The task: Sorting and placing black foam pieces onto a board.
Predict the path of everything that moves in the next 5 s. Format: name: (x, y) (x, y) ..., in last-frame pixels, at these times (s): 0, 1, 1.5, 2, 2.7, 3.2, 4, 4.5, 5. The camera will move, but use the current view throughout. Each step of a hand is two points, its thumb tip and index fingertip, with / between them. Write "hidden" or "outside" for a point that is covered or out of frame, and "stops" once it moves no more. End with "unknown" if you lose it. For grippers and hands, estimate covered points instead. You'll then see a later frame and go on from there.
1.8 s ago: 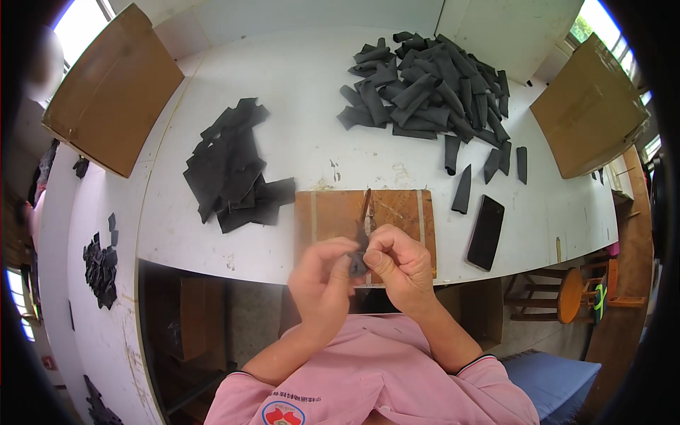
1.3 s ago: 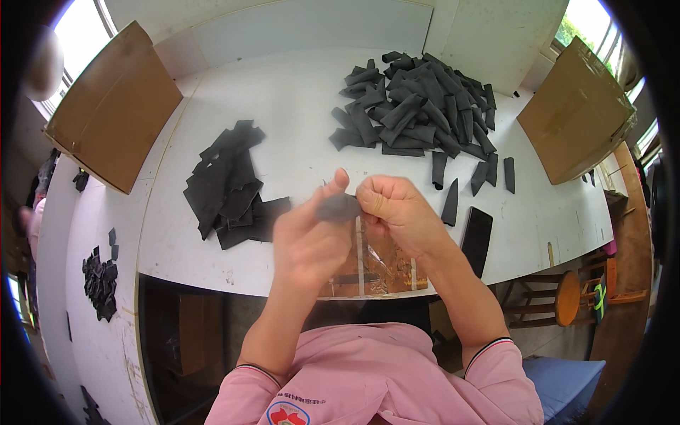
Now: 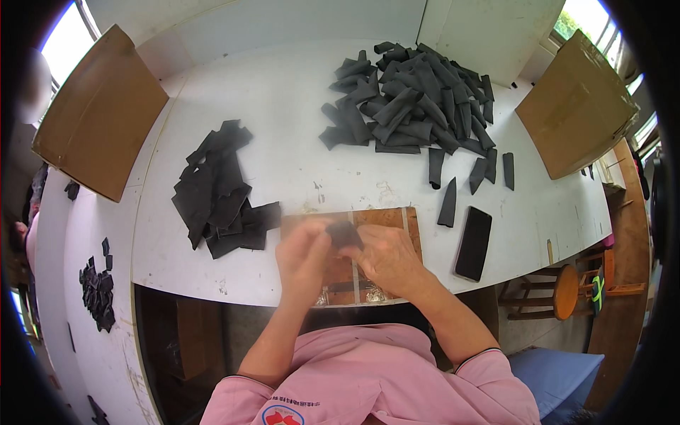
black foam sleeve piece: (344, 235) (328, 233) (351, 222) (393, 190) hidden hidden hidden hidden hidden
black foam sleeve piece: (266, 217) (266, 217) (266, 217) (266, 217) (312, 255) (308, 266) (301, 281) (316, 256) (330, 315)
left hand: (329, 233)/(330, 227) (283, 223)/(299, 220) (315, 225)/(322, 211) (249, 211)/(239, 200) (298, 287)/(297, 278) (276, 288)/(282, 281) (299, 286)/(296, 282) (300, 275)/(293, 259) (320, 335)/(339, 285)
right hand: (345, 253)/(358, 252) (340, 250)/(360, 245) (358, 274)/(372, 232) (376, 204)/(376, 212) (306, 260)/(301, 251) (313, 257)/(304, 257) (310, 284)/(309, 275) (320, 277)/(317, 282) (339, 294)/(345, 297)

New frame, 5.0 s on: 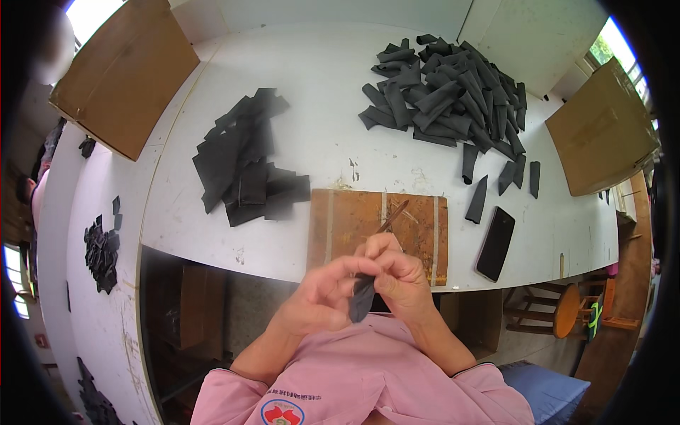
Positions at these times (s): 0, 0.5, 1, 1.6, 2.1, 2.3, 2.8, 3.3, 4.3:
black foam sleeve piece: (362, 296) (383, 260) (394, 209) (402, 220) (391, 205) (398, 218) (401, 220) (376, 211) hidden
black foam sleeve piece: (279, 201) (279, 201) (279, 201) (279, 201) (279, 201) (279, 201) (279, 201) (279, 201) (292, 191)
left hand: (350, 317)/(375, 265) (367, 260)/(364, 249) (353, 192)/(386, 167) (385, 216)/(394, 203) (406, 218)/(402, 201) (410, 231)/(409, 226) (397, 221)/(408, 209) (336, 197)/(351, 191) (293, 193)/(285, 178)
right hand: (372, 276)/(376, 280) (386, 258)/(394, 255) (412, 184)/(412, 208) (405, 205)/(403, 200) (389, 226)/(398, 223) (384, 231)/(383, 224) (382, 231)/(382, 228) (375, 232)/(389, 227) (370, 274)/(370, 274)

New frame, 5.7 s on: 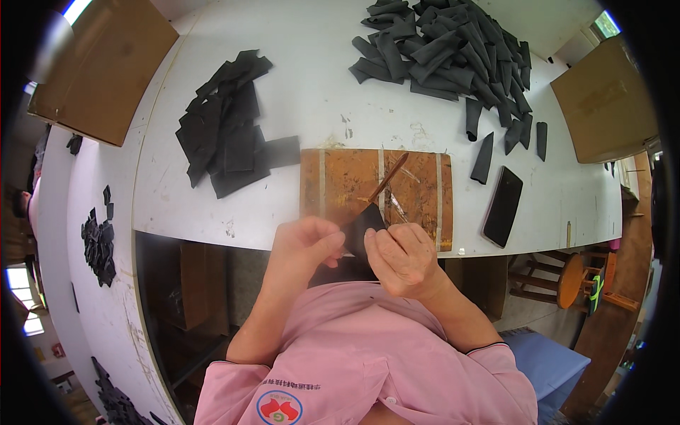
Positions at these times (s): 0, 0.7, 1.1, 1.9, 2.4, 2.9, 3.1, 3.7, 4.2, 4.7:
black foam sleeve piece: (363, 228) (342, 222) (356, 214) (357, 201) (399, 230) (389, 216) (390, 249) (379, 186) (381, 173) (387, 188)
left hand: (339, 235)/(339, 237) (346, 241)/(344, 236) (354, 250)/(347, 241) (335, 221)/(333, 208) (383, 272)/(387, 222) (365, 218)/(350, 199) (360, 262)/(385, 178) (358, 182)/(372, 157) (353, 170)/(367, 152) (371, 176)/(364, 139)
right hand: (379, 254)/(374, 237) (358, 250)/(363, 240) (358, 238)/(362, 236) (367, 231)/(363, 240) (392, 241)/(391, 230) (396, 219)/(404, 217) (407, 231)/(412, 228) (393, 173)/(391, 188) (389, 164)/(387, 182) (391, 175)/(387, 177)

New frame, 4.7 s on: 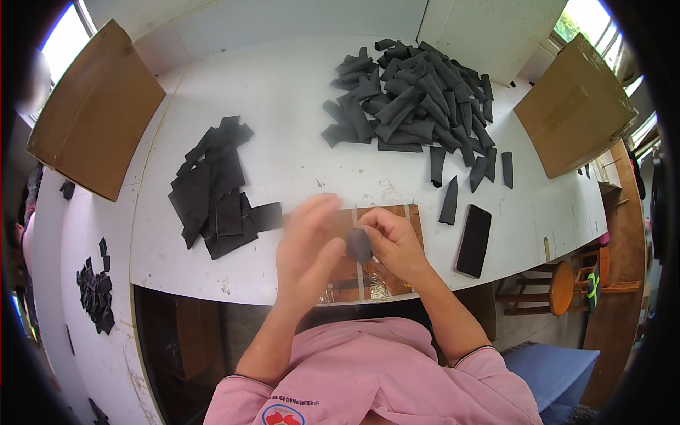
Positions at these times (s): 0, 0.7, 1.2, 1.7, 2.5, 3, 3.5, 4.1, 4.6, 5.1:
black foam sleeve piece: (359, 244) (373, 236) (345, 239) hidden hidden hidden hidden hidden hidden hidden
black foam sleeve piece: (266, 217) (266, 217) (266, 217) (272, 221) (319, 318) (344, 312) stops
left hand: (341, 239)/(333, 209) (381, 246)/(373, 238) (326, 232)/(340, 230) (270, 215)/(266, 207) (342, 271)/(348, 269) (321, 321)/(325, 304) (325, 321)/(325, 311) stops
right hand: (361, 233)/(358, 234) (356, 256)/(363, 249) (356, 254)/(369, 255) (401, 216)/(386, 231) (331, 303)/(327, 297) (357, 283)/(359, 281) (356, 280)/(356, 278) (354, 283)/(356, 281) stops

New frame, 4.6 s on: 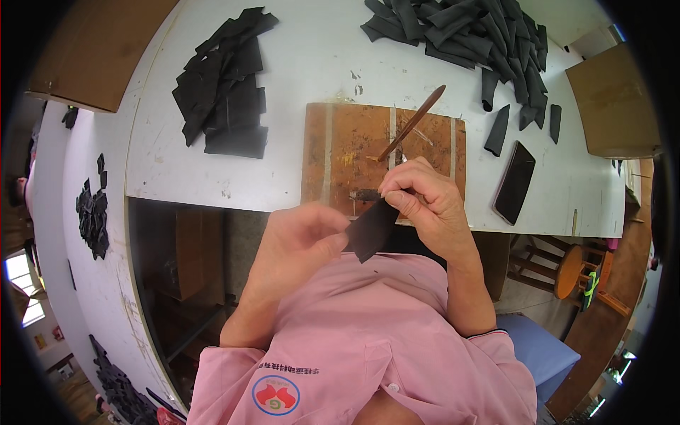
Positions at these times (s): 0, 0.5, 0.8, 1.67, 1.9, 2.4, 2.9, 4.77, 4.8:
black foam sleeve piece: (371, 228) (368, 227) (365, 223) (350, 165) (370, 181) (428, 217) (475, 153) (423, 124) (425, 128)
left hand: (343, 243)/(347, 231) (340, 238)/(343, 228) (346, 221)/(347, 219) (360, 207)/(357, 182) (367, 202)/(371, 178) (416, 235)/(424, 190) (420, 161)/(448, 99) (428, 126)/(428, 111) (426, 121)/(427, 104)
right hand: (388, 196)/(391, 196) (387, 197)/(389, 195) (368, 199)/(373, 183) (377, 199)/(376, 190) (386, 203)/(383, 205) (431, 197)/(435, 201) (468, 104)/(463, 128) (395, 147)/(397, 144) (396, 146)/(397, 142)

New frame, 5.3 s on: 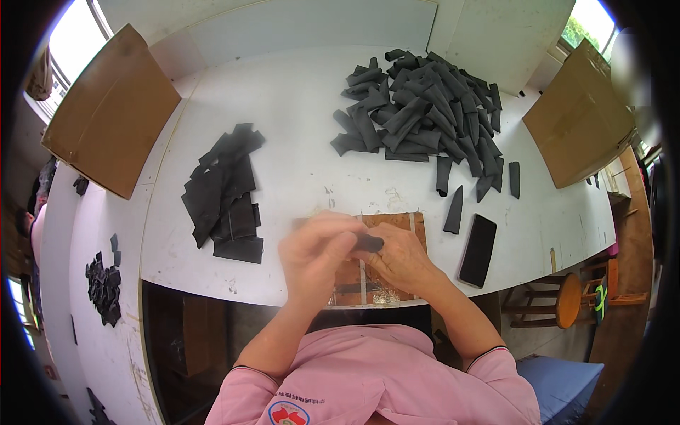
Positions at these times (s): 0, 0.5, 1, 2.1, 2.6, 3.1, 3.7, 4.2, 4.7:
black foam sleeve piece: hidden hidden hidden (224, 256) (224, 256) (242, 260) (296, 303) (352, 329) (347, 291)
flat black foam rectangle: hidden hidden (241, 197) (317, 239) stops
small bunch of flat black foam pieces: hidden hidden hidden (242, 211) (286, 225) stops
left hand: (357, 239)/(361, 228) (333, 237)/(339, 236) (245, 197)/(245, 188) (248, 236)/(247, 223) (276, 260)/(264, 246) (233, 260)/(230, 261) (319, 317)/(315, 307) (316, 308)/(327, 290) (330, 303)/(329, 302)
right hand: (357, 254)/(366, 248) (359, 263)/(365, 259) (407, 224)/(394, 232) (343, 296)/(347, 296) (357, 369)/(353, 362) (367, 387)/(362, 382) (319, 313)/(323, 282) (362, 312)/(362, 307) (350, 301)/(364, 277)

